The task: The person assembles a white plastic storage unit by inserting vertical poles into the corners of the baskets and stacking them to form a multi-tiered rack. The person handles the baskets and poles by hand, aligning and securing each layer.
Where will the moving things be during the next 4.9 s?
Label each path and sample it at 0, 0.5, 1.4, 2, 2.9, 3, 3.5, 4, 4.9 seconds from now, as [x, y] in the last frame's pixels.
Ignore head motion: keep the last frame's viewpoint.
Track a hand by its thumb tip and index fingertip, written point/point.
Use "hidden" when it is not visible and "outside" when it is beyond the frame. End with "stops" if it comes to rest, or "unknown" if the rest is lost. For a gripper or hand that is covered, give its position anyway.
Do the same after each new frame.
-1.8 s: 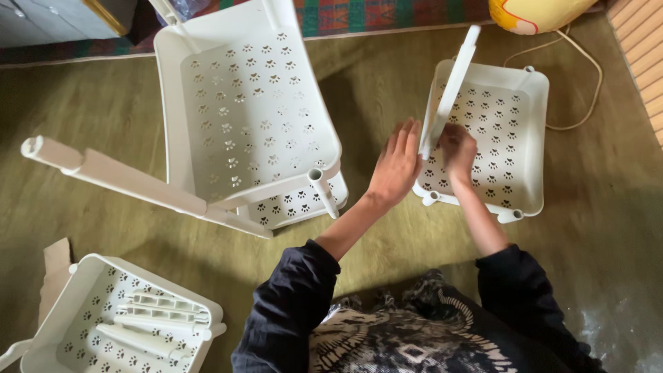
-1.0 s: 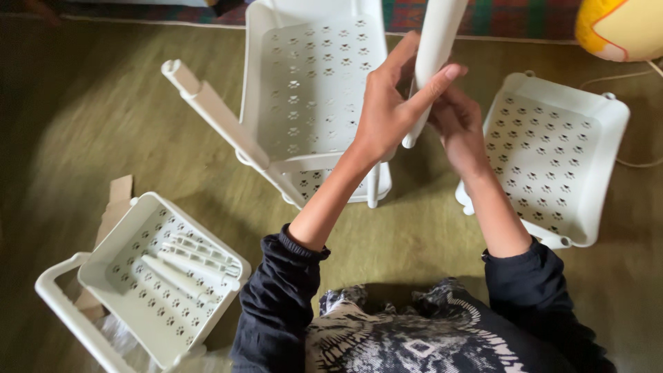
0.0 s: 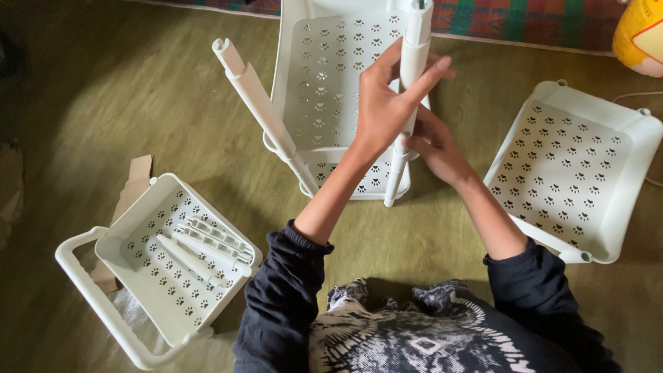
white plastic pole: [413, 73] [422, 84] [435, 104] [423, 92] [430, 94] stops
white paw-print basket: [570, 173] [570, 173] [570, 173] [570, 173] [571, 176] [567, 175] [564, 176] [580, 128] outside
left hand: [442, 68]/[435, 63] [463, 63]/[465, 68] [471, 89]/[471, 89] [453, 69]/[446, 67] [492, 204]/[484, 188] [486, 204]/[478, 191] [483, 199]/[478, 185] [486, 158]/[480, 148] [580, 37]/[571, 21]
right hand: [404, 142]/[405, 106] [394, 124]/[403, 91] [410, 129]/[423, 103] [399, 123]/[411, 85] [608, 229]/[645, 221] [608, 236]/[640, 229] [616, 230]/[616, 236] [626, 200]/[628, 210] outside

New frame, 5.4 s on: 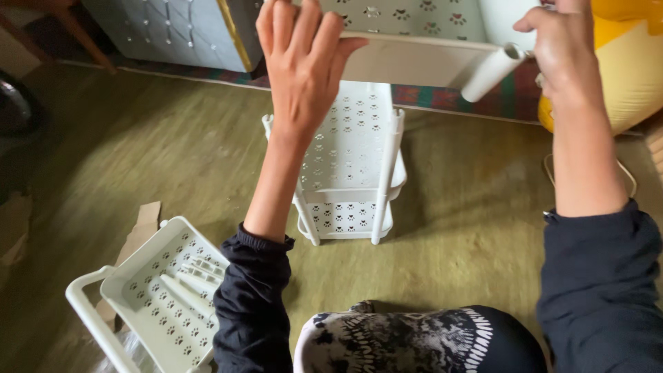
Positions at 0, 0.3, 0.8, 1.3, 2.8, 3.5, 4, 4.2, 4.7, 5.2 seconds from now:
white plastic pole: [391, 150] [391, 150] [391, 150] [391, 150] [391, 150] [391, 150] [391, 150] [391, 150] [374, 156] [352, 152]
white paw-print basket: [414, 21] [343, 32] [325, 40] [323, 26] [323, 27] [326, 35] [327, 37] [327, 36] [319, 36] [308, 35]
white tiered basket rack with poles: [345, 161] [345, 161] [345, 161] [345, 161] [345, 161] [345, 161] [345, 161] [345, 161] [331, 168] [324, 162]
left hand: [358, 40]/[337, 25] [300, 61]/[276, 59] [283, 76]/[262, 75] [279, 83]/[260, 79] [282, 82]/[261, 81] [287, 87]/[270, 87] [281, 95]/[270, 93] [277, 95]/[269, 90] [240, 84]/[243, 76] [232, 93]/[186, 72]
right hand: [523, 29]/[527, 4] [460, 40]/[467, 32] [437, 41]/[448, 41] [432, 42]/[439, 43] [438, 47]/[445, 47] [437, 58]/[444, 60] [437, 62]/[442, 62] [441, 60]/[442, 64] [408, 157]/[391, 143] [385, 170]/[377, 158]

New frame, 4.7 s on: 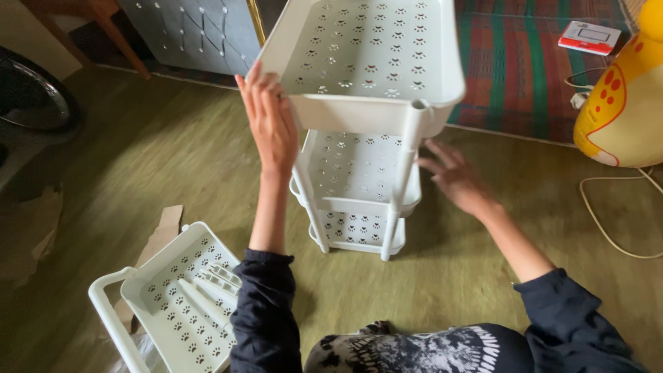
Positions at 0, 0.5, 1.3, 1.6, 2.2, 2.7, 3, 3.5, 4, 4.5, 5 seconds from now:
white plastic pole: [404, 171] [380, 165] [404, 174] [407, 178] [367, 175] [352, 175] [344, 173] [283, 147] [274, 138] [274, 134] [286, 105]
white paw-print basket: [363, 52] [348, 49] [362, 55] [363, 61] [351, 69] [344, 72] [348, 68] [385, 59] [386, 54] [384, 53] [377, 54]
white tiered basket rack with poles: [355, 178] [347, 173] [357, 182] [359, 186] [353, 180] [356, 178] [360, 172] [373, 164] stops
left hand: [278, 94]/[282, 86] [270, 102]/[229, 80] [300, 140]/[261, 114] [297, 144]/[262, 120] [267, 121]/[248, 105] [359, 184]/[333, 170] [358, 185]/[327, 173] [296, 156]/[272, 160] [325, 168]/[299, 172] [372, 185]/[331, 179] [334, 140]/[300, 129]
right hand: [436, 173]/[419, 158] [411, 184]/[403, 172] [424, 172]/[416, 165] [430, 192]/[419, 185] [390, 214]/[384, 212] [406, 177]/[396, 168] [411, 174]/[398, 168] [384, 198]/[374, 181] [483, 145]/[496, 134] [492, 124]/[479, 122] [451, 148]/[450, 139]

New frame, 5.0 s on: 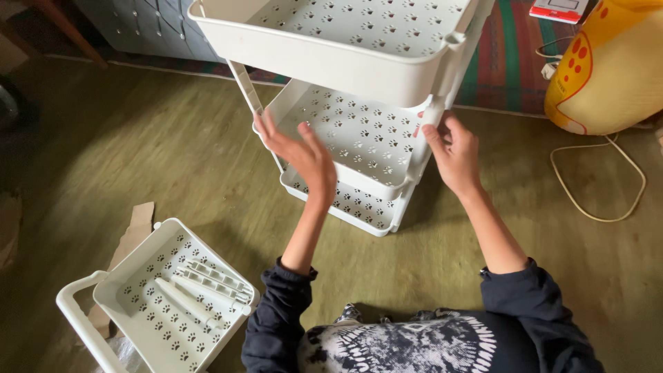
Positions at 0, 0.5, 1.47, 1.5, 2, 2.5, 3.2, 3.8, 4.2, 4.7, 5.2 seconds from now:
white plastic pole: [247, 90] [248, 85] [243, 89] [243, 89] [242, 92] [248, 76] hidden hidden hidden hidden hidden
white paw-print basket: [342, 29] [341, 24] [337, 32] [336, 31] [339, 38] [328, 33] [309, 37] [320, 49] [312, 39] [319, 41] [321, 40]
white tiered basket rack with poles: [347, 143] [338, 149] [333, 152] [333, 152] [335, 156] [340, 154] [339, 156] [343, 160] stops
left hand: [304, 125]/[267, 115] [429, 80]/[396, 60] [414, 85]/[392, 82] [414, 86]/[391, 83] [407, 96]/[390, 92] [328, 93]/[318, 75] [431, 42]/[424, 3] [417, 72]/[434, 19] [370, 77]/[368, 47] [285, 110]/[296, 78] [287, 118]/[301, 86]
right hand: [425, 126]/[424, 117] [407, 138]/[412, 134] [451, 112]/[439, 115] [461, 105]/[448, 108] [451, 59]/[460, 34] [436, 85]/[446, 67] [422, 99]/[421, 93] [440, 95]/[444, 76] [417, 37]/[413, 21] [414, 46]/[401, 52] [416, 50]/[402, 59]

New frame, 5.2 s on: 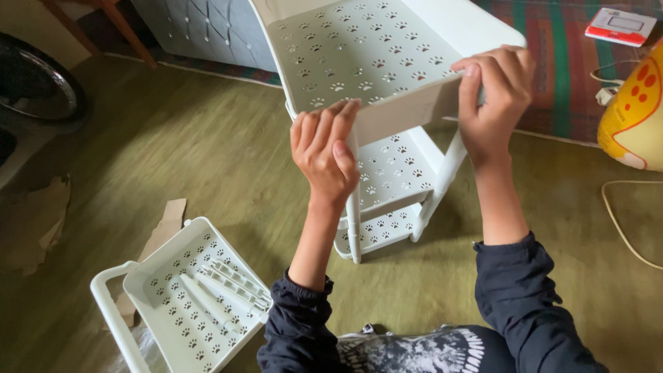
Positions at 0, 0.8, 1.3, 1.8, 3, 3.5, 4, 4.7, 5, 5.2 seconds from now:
white paw-print basket: [378, 54] [382, 50] [381, 49] [365, 46] [346, 50] [359, 47] [358, 46] [352, 55] [360, 49] [381, 46]
white tiered basket rack with poles: [385, 176] [382, 175] [371, 186] [369, 180] [360, 169] [358, 184] [356, 180] [353, 179] [359, 182] [369, 178]
left hand: [340, 132]/[354, 99] [331, 115]/[348, 75] [303, 100]/[319, 75] [307, 119]/[322, 115] [256, 98]/[262, 86] [407, 85]/[405, 66] [400, 107]/[411, 101] [401, 110]/[403, 103] [402, 101]/[400, 107] [354, 77]/[367, 86]
right hand: [476, 67]/[458, 75] [476, 56]/[458, 57] [337, 71]/[343, 86] [335, 96]/[340, 113] [459, 48]/[448, 59] [439, 64]/[436, 93] [445, 78]/[434, 103] [433, 77]/[427, 100] [426, 78]/[425, 101] [422, 75]/[425, 99]

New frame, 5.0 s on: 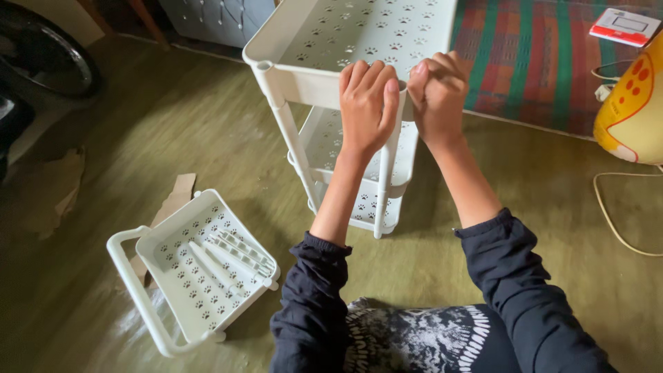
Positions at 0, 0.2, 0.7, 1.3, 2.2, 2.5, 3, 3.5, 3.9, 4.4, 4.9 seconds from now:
white plastic pole: hidden hidden hidden hidden hidden hidden hidden hidden hidden [462, 61] [454, 79]
white paw-print basket: [357, 31] [377, 29] [384, 30] [379, 32] [367, 33] [361, 43] [353, 39] [364, 30] [370, 24] [350, 35] [345, 35]
white tiered basket rack with poles: [354, 161] [364, 157] [359, 153] [357, 149] [376, 148] [380, 147] [379, 148] [376, 133] [374, 130] [360, 148] [349, 145]
left hand: [394, 80]/[393, 87] [351, 56]/[363, 67] [275, 31]/[299, 53] [277, 36]/[288, 59] [310, 71]/[316, 65] [324, 86]/[321, 94] [338, 80]/[334, 90] [315, 64]/[304, 71] [325, 48]/[290, 15] [362, 57]/[313, 28] [419, 73]/[411, 69]
right hand: [417, 60]/[417, 83] [413, 58]/[417, 81] [414, 69]/[414, 89] [448, 42]/[427, 55] [329, 91]/[336, 69] outside [509, 5]/[493, 26] [514, 3]/[486, 5] [486, 55]/[472, 46] [420, 116]/[396, 112] outside/[451, 3]

